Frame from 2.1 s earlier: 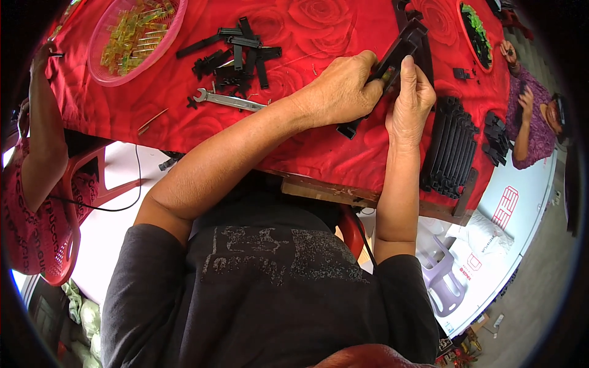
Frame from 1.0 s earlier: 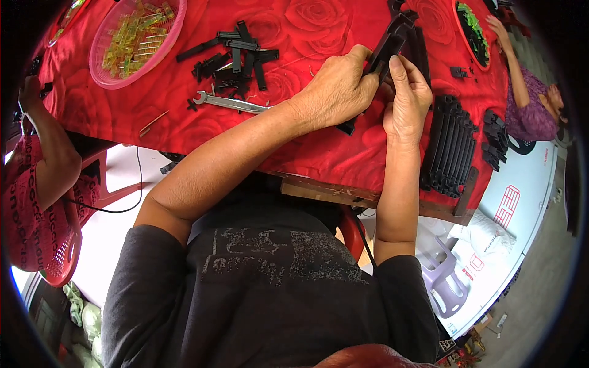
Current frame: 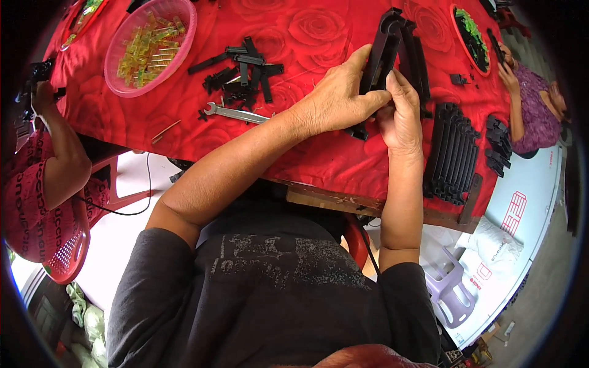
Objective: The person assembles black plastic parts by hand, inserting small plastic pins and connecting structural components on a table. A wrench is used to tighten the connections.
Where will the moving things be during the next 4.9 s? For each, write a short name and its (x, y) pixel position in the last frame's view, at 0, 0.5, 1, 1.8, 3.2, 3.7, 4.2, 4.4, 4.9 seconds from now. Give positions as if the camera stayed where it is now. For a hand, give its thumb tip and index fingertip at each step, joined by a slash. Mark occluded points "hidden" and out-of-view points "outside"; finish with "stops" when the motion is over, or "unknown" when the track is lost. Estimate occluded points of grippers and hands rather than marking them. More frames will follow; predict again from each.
left hand: (387, 98)/(367, 48) (378, 72)/(360, 45) (324, 75)/(326, 51) (242, 59)/(241, 48) (240, 58)/(234, 53) (238, 58)/(234, 49) (231, 59)/(231, 49) (233, 56)/(230, 48) (310, 48)/(309, 39)
right hand: (393, 73)/(373, 65) (403, 66)/(385, 59) (405, 66)/(381, 59) (393, 66)/(370, 61) (389, 67)/(368, 63) unknown

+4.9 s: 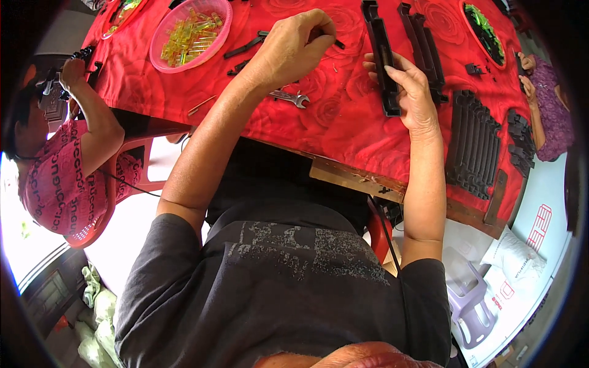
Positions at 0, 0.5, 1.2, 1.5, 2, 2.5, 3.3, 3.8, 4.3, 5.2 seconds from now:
long black plastic housing: (382, 57) (366, 64) (390, 54) (396, 54) (420, 53) (419, 54) (422, 67) (416, 68) (414, 70) (408, 70)
small flat black plastic strip: (331, 40) (352, 44) (381, 38) (387, 47) (395, 58) (395, 54) (396, 61) stops
left hand: (329, 36)/(327, 30) (345, 39)/(348, 37) (375, 40)/(370, 42) (382, 47)/(377, 49) (383, 57)/(382, 58) (379, 51)/(380, 53) (382, 57)/(383, 61) (383, 59)/(385, 61) (382, 60)/(386, 57) (383, 57)/(383, 51)
right hand: (390, 64)/(376, 51) (377, 76)/(366, 55) (394, 60)/(388, 44) (396, 63)/(394, 45) (410, 61)/(416, 43) (416, 65)/(420, 47) (427, 76)/(418, 55) (410, 79)/(412, 56) (397, 76)/(407, 56) (389, 75)/(400, 55)

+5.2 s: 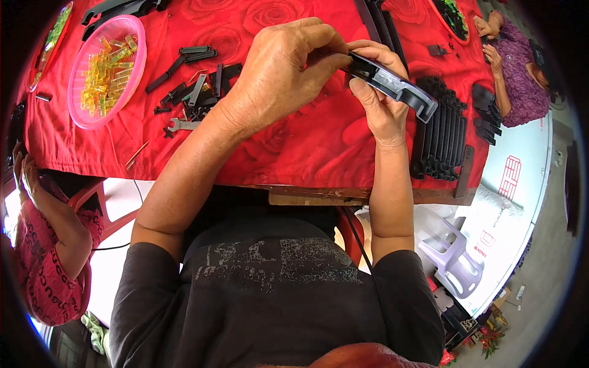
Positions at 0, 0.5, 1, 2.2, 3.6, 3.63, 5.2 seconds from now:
long black plastic housing: (370, 72) (368, 74) (367, 73) (365, 77) (361, 77) stops
small flat black plastic strip: (357, 65) (345, 62) (349, 66) (352, 70) (344, 68) (343, 68) (354, 73)
left hand: (337, 58)/(337, 50) (330, 52)/(330, 48) (322, 61)/(331, 55) (326, 58)/(336, 52) (325, 60)/(323, 50) (325, 61)/(323, 51) (342, 67)/(328, 52)
right hand: (346, 82)/(358, 53) (342, 84)/(354, 55) (342, 86)/(354, 55) (337, 88)/(351, 54) (338, 88)/(346, 55) stops

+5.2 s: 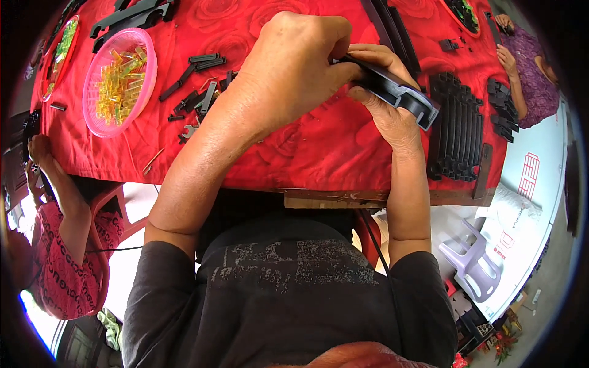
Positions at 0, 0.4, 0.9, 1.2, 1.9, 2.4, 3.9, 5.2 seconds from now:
long black plastic housing: (368, 77) (368, 74) (395, 103) (402, 139) (391, 192) (385, 192) (379, 187) (357, 174)
small flat black plastic strip: (363, 74) (364, 72) (389, 100) (397, 136) (387, 193) (383, 194) (375, 185) hidden
left hand: (351, 68)/(335, 53) (348, 64)/(333, 51) (368, 91)/(352, 81) (381, 128)/(365, 118) (371, 180)/(351, 171) (368, 185)/(348, 172) (358, 178)/(349, 166) (352, 176)/(345, 167)
right hand: (344, 92)/(353, 56) (346, 88)/(353, 53) (372, 118)/(382, 79) (381, 162)/(402, 117) (361, 209)/(388, 167) (355, 208)/(381, 170) (359, 207)/(381, 166) (361, 181)/(354, 168)

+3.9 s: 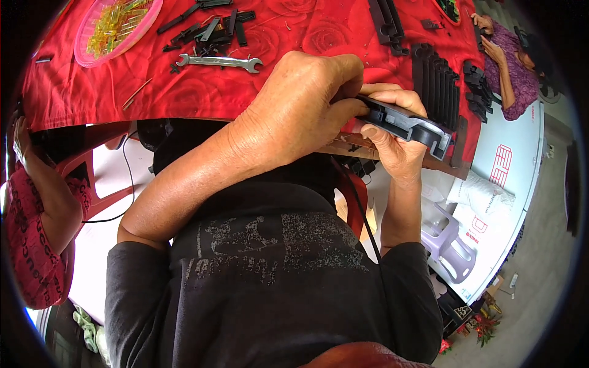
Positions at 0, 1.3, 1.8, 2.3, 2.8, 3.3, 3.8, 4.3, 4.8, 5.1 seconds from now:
long black plastic housing: (375, 112) (347, 115) (353, 86) (345, 76) (347, 71) (349, 74) (354, 97) (355, 101) stops
small flat black plastic strip: (371, 110) hidden hidden hidden hidden hidden (356, 95) (357, 98) stops
left hand: (354, 105)/(346, 92) (344, 113)/(338, 100) (345, 99)/(336, 81) (350, 92)/(333, 83) (349, 83)/(337, 83) (348, 78)/(333, 79) (349, 110)/(340, 100) (341, 113)/(340, 112) (342, 112)/(341, 120) (348, 112)/(345, 129)
right hand: (357, 132)/(375, 94) (350, 126)/(341, 115) (351, 104)/(348, 96) (345, 96)/(346, 87) (345, 93)/(351, 85) (345, 98)/(364, 67) (397, 68)/(381, 48) (401, 69)/(390, 46) (401, 72)/(389, 48) (399, 72)/(385, 61)

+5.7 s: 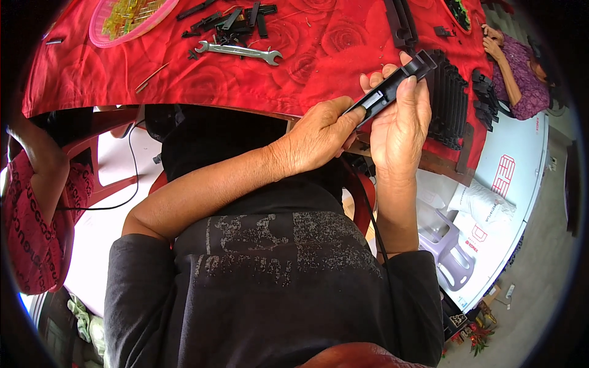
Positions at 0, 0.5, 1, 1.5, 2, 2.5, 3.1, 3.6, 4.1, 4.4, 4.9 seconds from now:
long black plastic housing: (371, 102) (369, 102) (368, 104) (369, 104) (375, 104) (372, 107) (381, 119) (382, 120) (378, 120) (377, 119) (383, 121)
small flat black plastic strip: (371, 101) (371, 100) hidden hidden hidden hidden (384, 116) (386, 116) (383, 115) (382, 115) (386, 118)
left hand: (362, 110)/(351, 130) (368, 104)/(352, 138) (372, 101)/(349, 142) (375, 103)/(342, 148) (366, 107)/(368, 137) (376, 102)/(360, 141) (382, 120)/(375, 140) (385, 120)/(375, 143) (378, 120)/(367, 129) (379, 121)/(369, 135) (375, 126)/(365, 142)
right hand: (414, 80)/(402, 56) (410, 80)/(390, 60) (410, 84)/(389, 64) (404, 88)/(386, 72) (394, 97)/(387, 77) (411, 92)/(391, 72) (429, 100)/(405, 80) (430, 101)/(408, 90) (425, 101)/(404, 87) (426, 101)/(404, 86) (437, 103)/(415, 76)

